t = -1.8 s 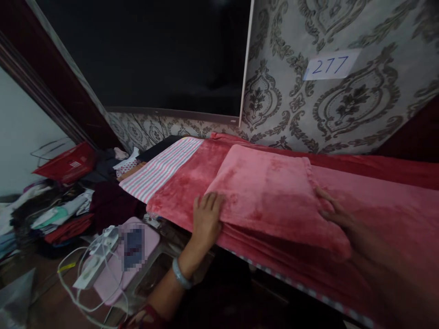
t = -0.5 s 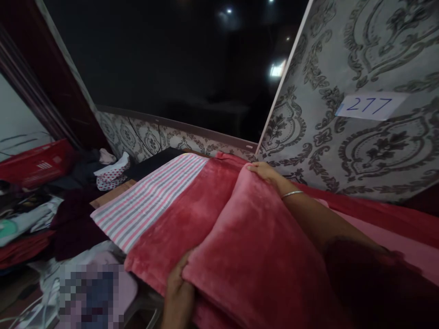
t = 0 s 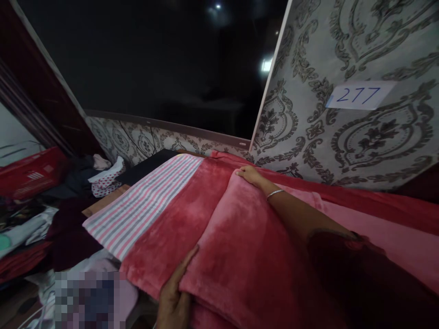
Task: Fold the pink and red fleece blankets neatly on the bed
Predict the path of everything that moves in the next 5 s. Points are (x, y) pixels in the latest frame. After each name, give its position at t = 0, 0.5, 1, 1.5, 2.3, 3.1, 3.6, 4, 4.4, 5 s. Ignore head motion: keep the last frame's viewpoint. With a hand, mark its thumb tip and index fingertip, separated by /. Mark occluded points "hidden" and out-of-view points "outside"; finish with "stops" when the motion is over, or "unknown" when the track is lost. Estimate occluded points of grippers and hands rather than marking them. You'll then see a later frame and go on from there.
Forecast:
pink fleece blanket: (281, 251) (288, 249) (295, 254) (295, 254) outside outside (426, 309) (417, 307) (416, 308) (367, 272)
left hand: (187, 281)/(195, 251) (214, 261)/(223, 229) (230, 277)/(234, 241) (231, 263)/(232, 235) outside outside outside outside/(335, 328) outside (245, 184)/(242, 174)
right hand: (234, 173)/(241, 176) (228, 177)/(225, 169) (223, 183)/(222, 175) (261, 195)/(260, 181) (320, 222)/(318, 206) (329, 221)/(320, 208) (300, 195)/(303, 181) (308, 198)/(308, 183) (310, 201)/(309, 185) (308, 203)/(303, 188)

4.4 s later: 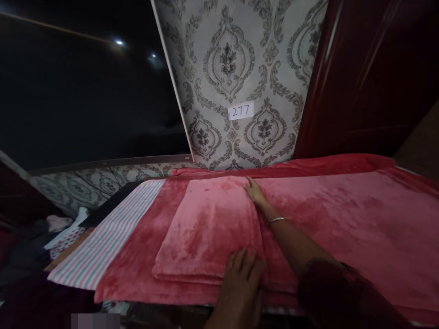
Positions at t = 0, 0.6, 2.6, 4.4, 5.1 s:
pink fleece blanket: (292, 224) (279, 218) (296, 226) (292, 225) (291, 225)
left hand: (258, 288)/(266, 264) (195, 190)/(194, 183) (194, 197)/(188, 189) unknown
right hand: (244, 185)/(243, 175) (243, 187)/(239, 178) (241, 196)/(241, 179) (240, 234)/(238, 210) (243, 237)/(239, 211)

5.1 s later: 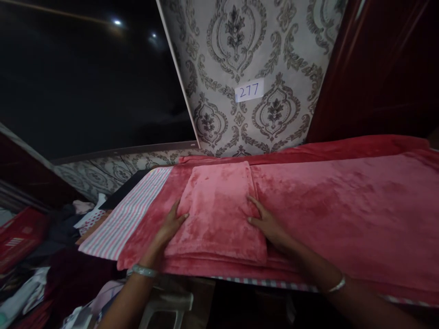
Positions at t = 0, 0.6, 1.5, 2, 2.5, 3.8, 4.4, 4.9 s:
left hand: (188, 212)/(182, 198) (215, 180)/(212, 170) (218, 182)/(213, 174) (201, 178)/(195, 174) (204, 185)/(199, 177) (224, 235)/(224, 211) (217, 231)/(220, 209) unknown
right hand: (248, 220)/(245, 196) (231, 187)/(230, 172) (229, 175)/(233, 164) (232, 178)/(238, 169) (232, 185)/(236, 172) (245, 243)/(240, 217) (243, 243)/(239, 216) unknown

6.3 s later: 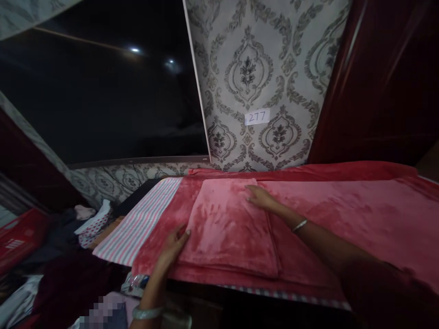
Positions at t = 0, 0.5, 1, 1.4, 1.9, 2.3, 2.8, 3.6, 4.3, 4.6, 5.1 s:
pink fleece blanket: (302, 228) (281, 223) (270, 223) (248, 214) (244, 227) (250, 230) (283, 224) stops
left hand: (192, 230)/(188, 225) (188, 243)/(188, 236) (206, 239)/(201, 234) (193, 238)/(190, 234) (147, 248)/(142, 242) (201, 237)/(199, 219) (218, 235)/(216, 221) (247, 194)/(242, 181) (246, 194)/(236, 182) stops
right hand: (246, 199)/(242, 187) (236, 189)/(236, 182) (236, 189)/(234, 188) (233, 164)/(233, 163) (210, 196)/(207, 189) (233, 199)/(230, 191) (255, 211)/(251, 202) (258, 208)/(250, 204) (255, 225)/(244, 218) (255, 225)/(244, 215) (254, 228)/(244, 223)

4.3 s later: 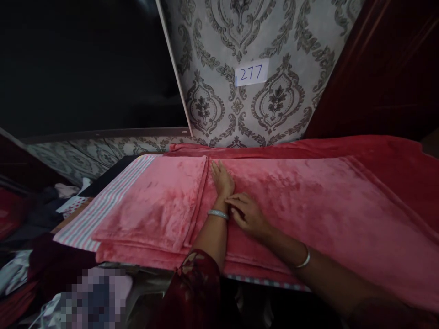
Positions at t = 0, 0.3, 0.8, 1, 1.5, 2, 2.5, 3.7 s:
right hand: (233, 209)/(221, 203) (233, 210)/(222, 199) (232, 213)/(220, 208) (231, 212)/(221, 200) (232, 213)/(222, 211) (232, 210)/(223, 200) (231, 214)/(221, 211) (234, 210)/(231, 217)

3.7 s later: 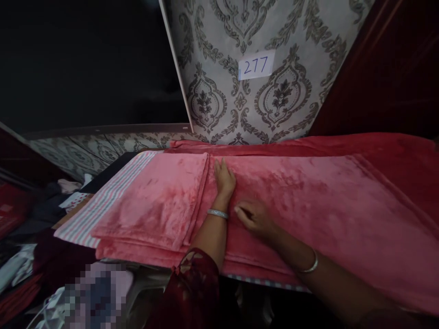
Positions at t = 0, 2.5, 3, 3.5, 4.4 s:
pink fleece blanket: (265, 207) (246, 203) (227, 210) (208, 208) (204, 209)
left hand: (229, 172)/(223, 159) (249, 169)/(247, 163) (256, 165)/(257, 167) (263, 168)/(255, 146) (223, 175)/(219, 158)
right hand: (235, 209)/(232, 215) outside (291, 201)/(288, 199) (288, 244)/(262, 210) (218, 247)/(206, 223)

